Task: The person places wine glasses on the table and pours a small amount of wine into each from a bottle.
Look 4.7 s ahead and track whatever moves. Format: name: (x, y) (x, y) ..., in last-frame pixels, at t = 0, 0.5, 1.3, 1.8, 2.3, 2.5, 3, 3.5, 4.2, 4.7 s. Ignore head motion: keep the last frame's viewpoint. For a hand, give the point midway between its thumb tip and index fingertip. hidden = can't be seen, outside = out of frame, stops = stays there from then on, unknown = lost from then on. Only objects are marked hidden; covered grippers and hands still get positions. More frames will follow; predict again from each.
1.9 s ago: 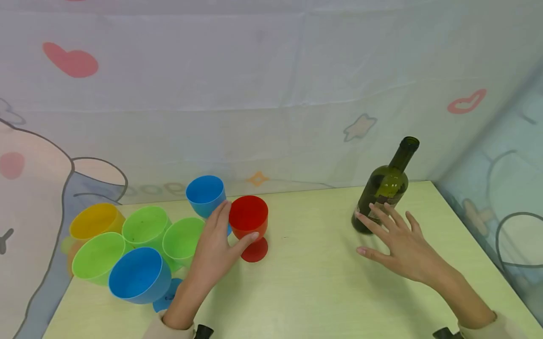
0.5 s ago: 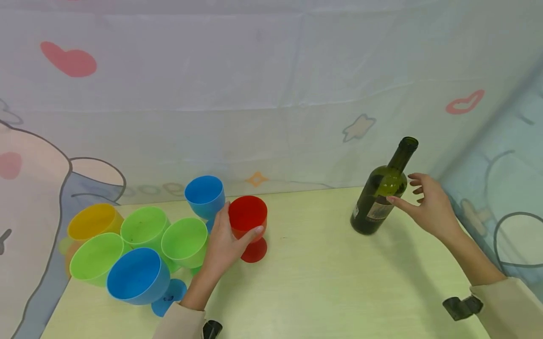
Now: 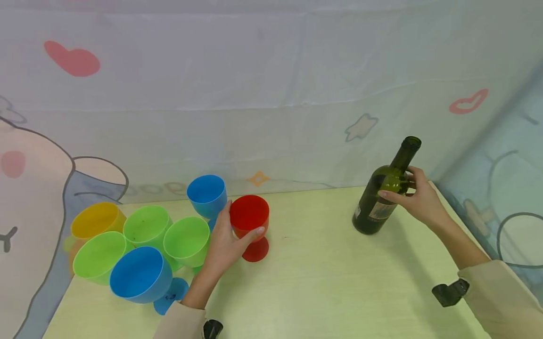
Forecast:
red plastic goblet: (251, 225) (251, 225) (251, 226) (251, 227) (254, 229) (256, 230) (260, 231) (263, 232) (266, 233) (269, 232)
dark green wine bottle: (384, 190) (384, 190) (384, 190) (385, 192) (384, 195) (382, 197) (381, 197) (379, 199) (375, 203) (371, 203)
left hand: (245, 211) (246, 211) (247, 212) (248, 214) (252, 217) (253, 218) (258, 220) (261, 221) (264, 221) (268, 222)
right hand: (385, 178) (381, 179) (379, 183) (380, 187) (376, 191) (375, 191) (371, 193) (368, 194) (365, 198) (360, 202)

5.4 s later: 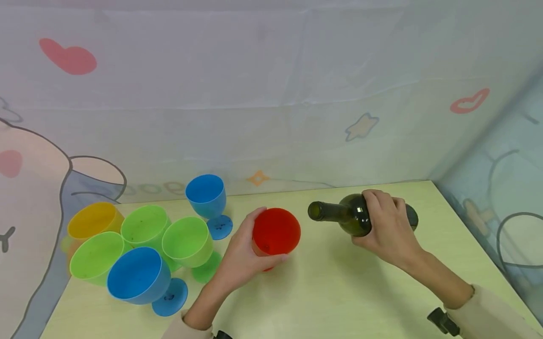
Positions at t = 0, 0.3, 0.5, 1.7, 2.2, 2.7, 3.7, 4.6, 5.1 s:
red plastic goblet: (276, 234) (280, 236) (281, 237) (284, 239) (285, 239) (285, 239) (286, 240) (286, 238) (284, 235)
dark green wine bottle: (367, 215) (370, 216) (372, 215) (383, 206) (387, 202) (388, 201) (390, 201) (384, 208) (379, 218)
left hand: (274, 226) (278, 228) (279, 229) (283, 232) (285, 232) (284, 232) (285, 234) (286, 231) (284, 228)

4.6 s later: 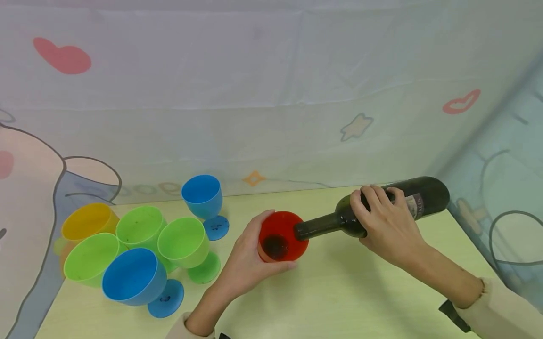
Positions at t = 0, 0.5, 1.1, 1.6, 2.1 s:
red plastic goblet: (283, 237) (281, 235) (284, 226) (292, 222) (296, 215)
dark green wine bottle: (378, 207) (374, 217) (372, 211) (393, 222) (401, 227)
left hand: (282, 230) (281, 227) (282, 217) (289, 211) (294, 203)
right hand: (352, 210) (353, 216) (364, 212) (382, 213) (391, 215)

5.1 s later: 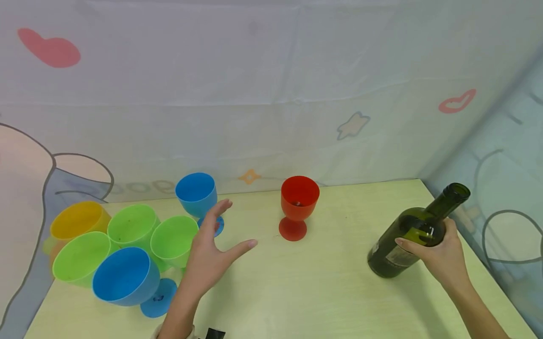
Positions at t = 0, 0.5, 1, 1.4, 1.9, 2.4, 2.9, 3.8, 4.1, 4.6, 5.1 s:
dark green wine bottle: (412, 235) (412, 235) (413, 235) (412, 235) (412, 235) (413, 235) (412, 235) (412, 235) (412, 235) (402, 234) (396, 233)
green plastic goblet: (178, 245) (178, 245) (178, 245) (178, 245) (183, 244) (195, 240) (201, 238) (209, 236) (223, 235) (249, 237) (265, 238)
left hand: (241, 216) (194, 217) (184, 221) (181, 222) (182, 227) (194, 222) (198, 223) (209, 222) (222, 220) (248, 224) (265, 229)
right hand: (406, 224) (406, 224) (406, 224) (406, 224) (406, 224) (405, 223) (406, 224) (405, 224) (404, 224) (393, 224) (386, 224)

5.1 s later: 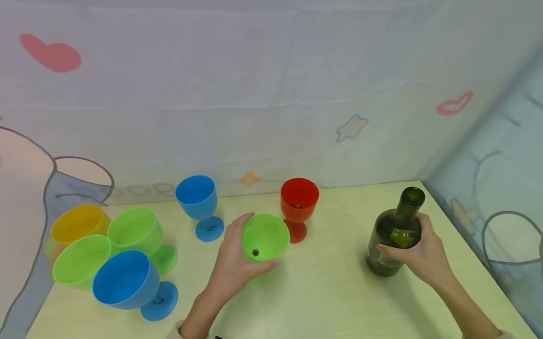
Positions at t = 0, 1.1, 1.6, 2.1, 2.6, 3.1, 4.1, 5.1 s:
dark green wine bottle: (395, 234) (383, 232) (365, 227) (378, 229) (385, 223) (389, 219) (395, 211) (396, 206)
green plastic goblet: (265, 240) (281, 240) (288, 242) stops
left hand: (264, 231) (279, 234) (286, 235) stops
right hand: (385, 225) (372, 224) (361, 225) (357, 226) (360, 221) (361, 218) (362, 212) (362, 209)

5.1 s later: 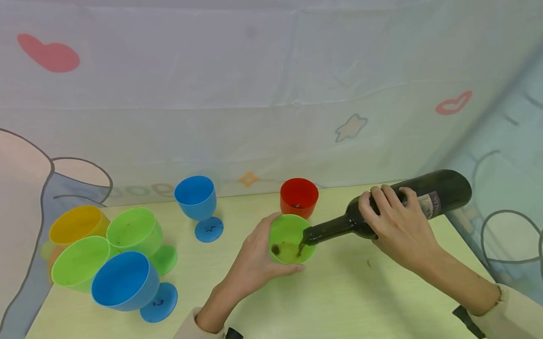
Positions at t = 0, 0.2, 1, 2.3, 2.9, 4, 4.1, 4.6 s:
dark green wine bottle: (395, 205) (396, 205) (398, 206) hidden (392, 216) (384, 228) (389, 232) (400, 234)
green plastic goblet: (292, 240) (292, 240) hidden (292, 241) (291, 241) (277, 243) (276, 243) (269, 238)

